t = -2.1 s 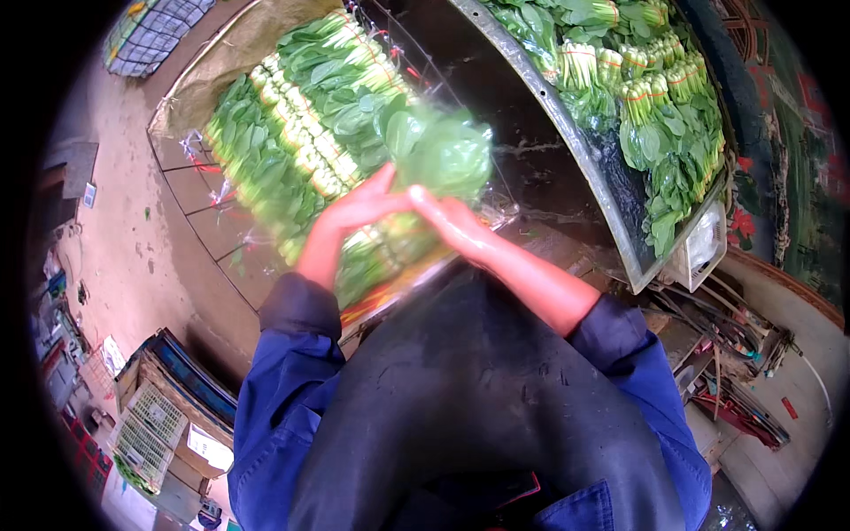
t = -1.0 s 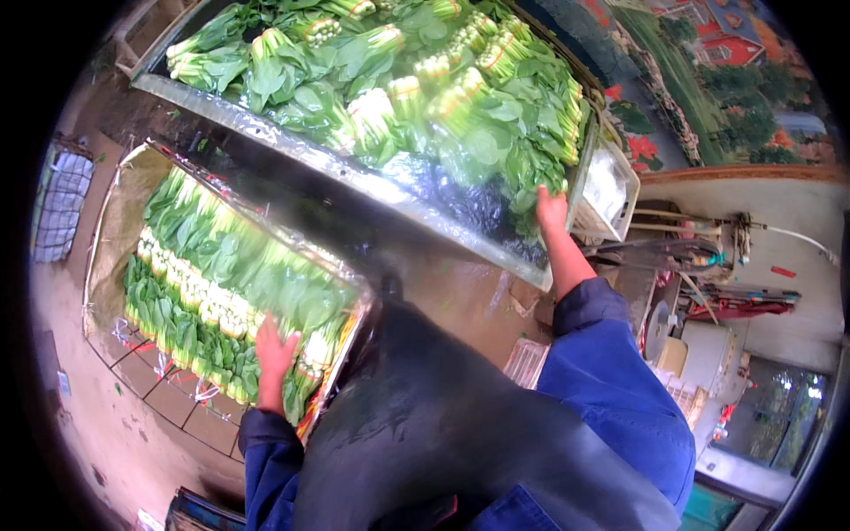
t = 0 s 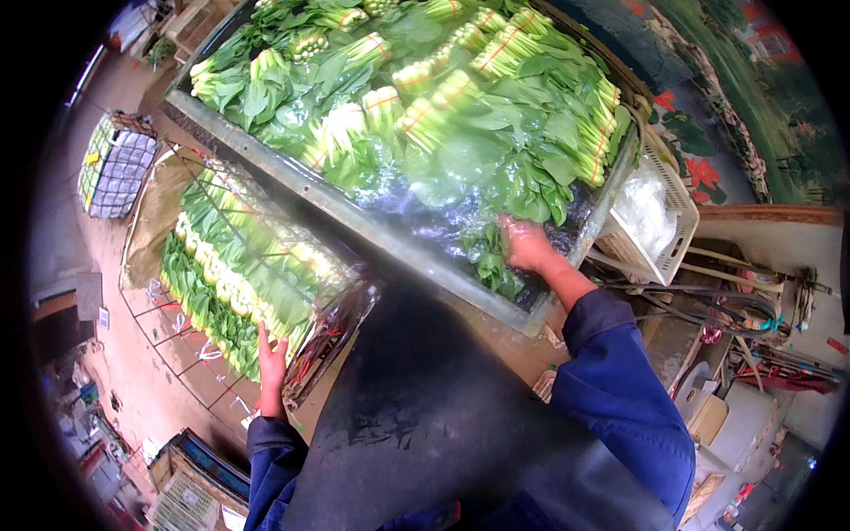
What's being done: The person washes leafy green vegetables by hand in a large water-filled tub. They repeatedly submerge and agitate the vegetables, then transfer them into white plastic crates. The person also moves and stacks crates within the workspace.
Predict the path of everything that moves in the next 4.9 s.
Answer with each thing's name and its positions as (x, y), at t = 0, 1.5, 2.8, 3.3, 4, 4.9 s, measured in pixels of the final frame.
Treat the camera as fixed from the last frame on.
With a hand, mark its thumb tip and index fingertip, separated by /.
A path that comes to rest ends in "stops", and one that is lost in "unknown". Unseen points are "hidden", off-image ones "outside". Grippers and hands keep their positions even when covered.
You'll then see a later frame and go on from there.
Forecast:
banded bunch of bok choy: (495, 252) (421, 273) (245, 337) hidden hidden hidden
banded bunch of bok choy: hidden hidden hidden (508, 201) (519, 194) (499, 245)
left hand: (282, 339)/(259, 320) (369, 320)/(366, 280) (277, 327)/(257, 311) (247, 327)/(229, 311) (275, 358)/(264, 343) (278, 358)/(269, 343)
right hand: (507, 254)/(500, 216) (450, 252)/(428, 258) (306, 331)/(306, 326) (483, 209)/(515, 200) (528, 199)/(541, 188) (491, 240)/(489, 241)

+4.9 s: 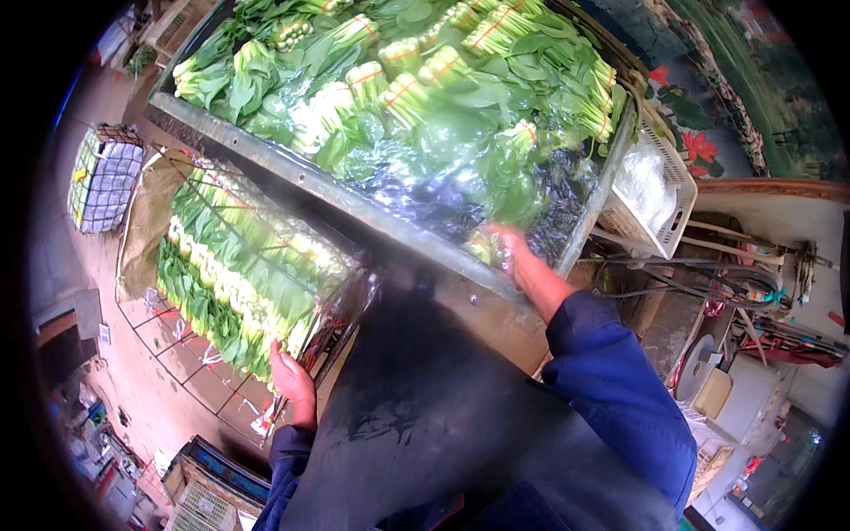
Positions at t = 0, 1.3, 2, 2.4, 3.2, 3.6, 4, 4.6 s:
banded bunch of bok choy: (501, 223) (271, 295) (270, 303) hidden hidden hidden hidden hidden
banded bunch of bok choy: (513, 150) (513, 150) (511, 172) (498, 169) (499, 209) (429, 200) (214, 335) (234, 343)
left hand: (283, 356)/(273, 341) (288, 301)/(273, 274) (254, 334)/(229, 320) (271, 345)/(244, 328) (273, 334)/(246, 316) (304, 299)/(282, 261) (210, 350)/(201, 294) (253, 320)/(234, 305)
right hand: (492, 219)/(489, 219) (322, 341)/(332, 302) (514, 141)/(529, 152) (495, 170)/(517, 159) (489, 221)/(472, 207) (434, 226)/(415, 172) (241, 340)/(223, 266) (303, 307)/(283, 287)

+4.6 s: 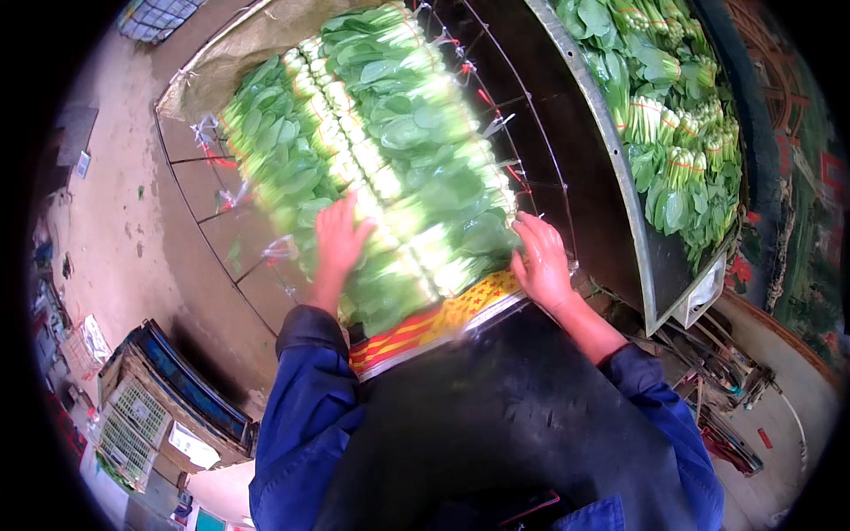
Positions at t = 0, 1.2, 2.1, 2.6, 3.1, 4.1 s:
banded bunch of bok choy: hidden (682, 233) (651, 239) (665, 264) (624, 265) (536, 242)
left hand: (373, 224)/(353, 192) (376, 256)/(356, 227) (422, 263)/(411, 231) (576, 257)/(578, 224) (620, 284)/(610, 271) (528, 275)/(537, 250)
right hand: (519, 255)/(519, 226) (668, 229)/(675, 240) (644, 240)/(663, 239) (669, 262)/(655, 257) (633, 327)/(642, 277) (593, 298)/(597, 291)

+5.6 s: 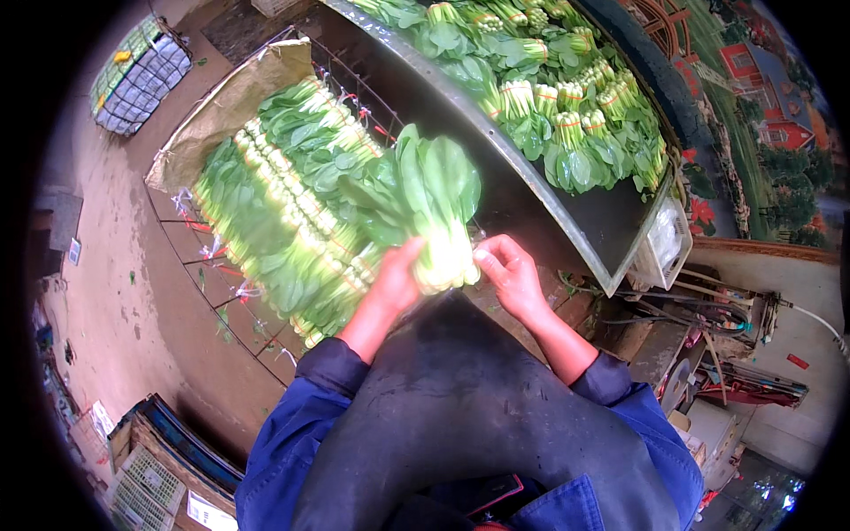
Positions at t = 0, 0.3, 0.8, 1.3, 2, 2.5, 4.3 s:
banded bunch of bok choy: (432, 215) (425, 215) (406, 208) (419, 209) (334, 183) (343, 204) (353, 221)
left hand: (414, 237)/(436, 226) (406, 230)/(433, 222) (391, 223)/(415, 210) (419, 235)/(435, 227) (347, 207)/(336, 178) (351, 230)/(352, 202) (380, 307)/(373, 280)
right hand: (477, 257)/(477, 252) (485, 251)/(485, 255) (470, 280)/(470, 275) (466, 247)/(470, 250) (525, 299)/(528, 277) (525, 303)/(527, 287) (577, 195)/(560, 181)

